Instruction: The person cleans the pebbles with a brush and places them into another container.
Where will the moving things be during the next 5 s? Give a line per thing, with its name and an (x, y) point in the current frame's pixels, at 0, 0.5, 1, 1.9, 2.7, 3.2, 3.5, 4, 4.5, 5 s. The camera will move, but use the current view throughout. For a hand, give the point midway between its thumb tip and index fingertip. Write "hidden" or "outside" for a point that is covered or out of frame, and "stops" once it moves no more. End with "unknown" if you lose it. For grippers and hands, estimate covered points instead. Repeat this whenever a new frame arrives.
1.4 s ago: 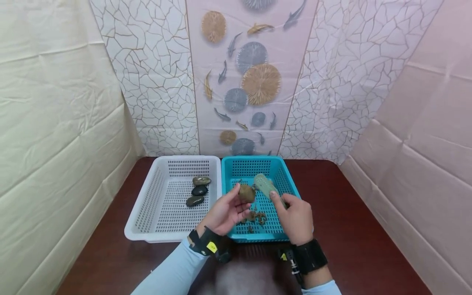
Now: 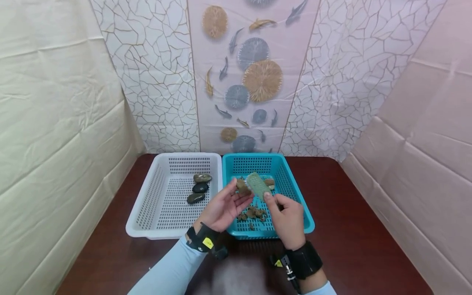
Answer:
green scrub brush with white bristles: (262, 189) (257, 190) (264, 188) (262, 189) (259, 191) (265, 188) (265, 187) (270, 187) (276, 186) (279, 186)
muddy olive-brown pebble: (243, 188) (243, 187) (245, 190) (244, 191) (244, 191) (245, 192) (249, 195) (253, 193) (258, 189) (247, 191)
left hand: (245, 180) (246, 182) (246, 182) (247, 183) (247, 182) (247, 184) (251, 187) (257, 186) (264, 193) (256, 189)
right hand: (275, 203) (275, 204) (278, 203) (275, 203) (274, 203) (278, 202) (273, 201) (264, 197) (270, 200) (276, 197)

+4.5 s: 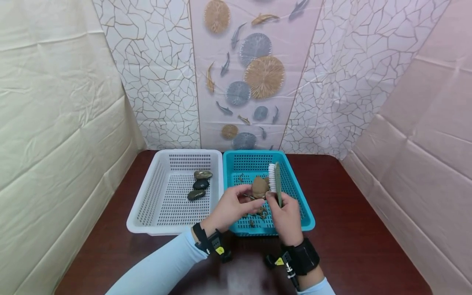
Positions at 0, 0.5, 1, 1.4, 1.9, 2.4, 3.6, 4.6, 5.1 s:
green scrub brush with white bristles: (277, 184) (280, 183) (267, 185) (269, 183) (266, 186) (261, 189) (269, 186) (276, 183) (270, 186)
muddy olive-brown pebble: (260, 187) (248, 189) (246, 191) (247, 193) (244, 191) stops
left hand: (266, 191) (257, 186) stops
right hand: (271, 197) (277, 195) (275, 199) (277, 198) (276, 200) (274, 202) (277, 201) (284, 198) (280, 201)

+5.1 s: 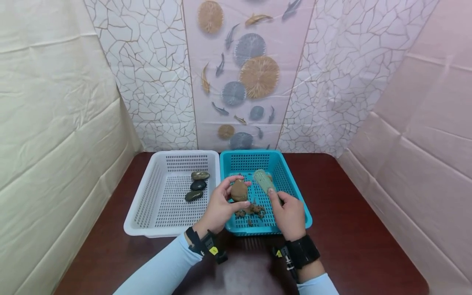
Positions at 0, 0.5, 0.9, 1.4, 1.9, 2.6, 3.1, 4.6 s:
green scrub brush with white bristles: (267, 185) (259, 187) (258, 187) (261, 184) (260, 183) (252, 190) (251, 191) (254, 193)
right hand: (277, 200) (272, 201) (271, 200) (272, 198) (271, 198) (268, 202) (268, 202) (272, 204)

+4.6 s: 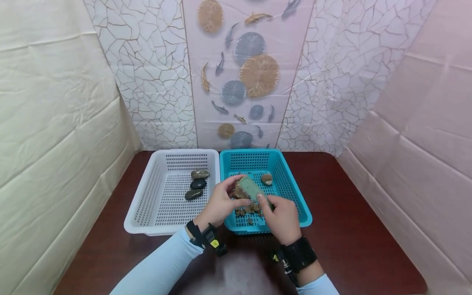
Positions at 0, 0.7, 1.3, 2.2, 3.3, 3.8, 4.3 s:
green scrub brush with white bristles: (254, 192) (269, 186) (260, 187) (265, 182) (258, 189) stops

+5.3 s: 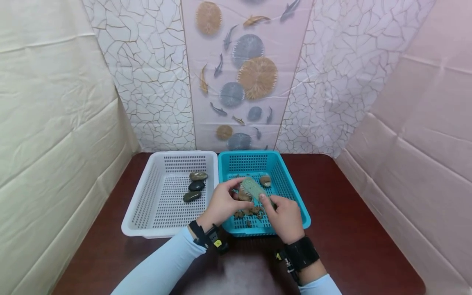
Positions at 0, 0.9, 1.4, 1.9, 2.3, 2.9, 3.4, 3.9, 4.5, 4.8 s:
green scrub brush with white bristles: (257, 192) (258, 192) (256, 191) (258, 192) (259, 192) (268, 185) (256, 190) (254, 192) (267, 184) (257, 193)
muddy olive-brown pebble: (243, 195) (243, 193) (239, 191) (240, 193) (244, 193) (244, 189) (237, 186) (239, 190) (239, 189) (242, 195)
left hand: (256, 189) (255, 190) (252, 189) (255, 189) (256, 189) (253, 185) (247, 175) (250, 177) (247, 179) (248, 181)

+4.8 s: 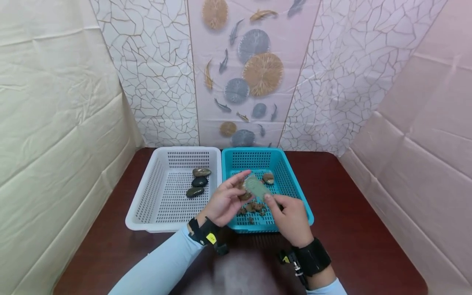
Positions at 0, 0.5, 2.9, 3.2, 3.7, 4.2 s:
green scrub brush with white bristles: (260, 191) (246, 202) (248, 196) (249, 196) (308, 192) (299, 206)
muddy olive-brown pebble: (246, 193) (249, 192) (234, 192) (235, 195) (200, 173) (199, 196)
left hand: (251, 179) (247, 170) (248, 169) (249, 174) (215, 175) (207, 199)
right hand: (275, 204) (265, 210) (265, 205) (265, 205) (314, 210) (309, 222)

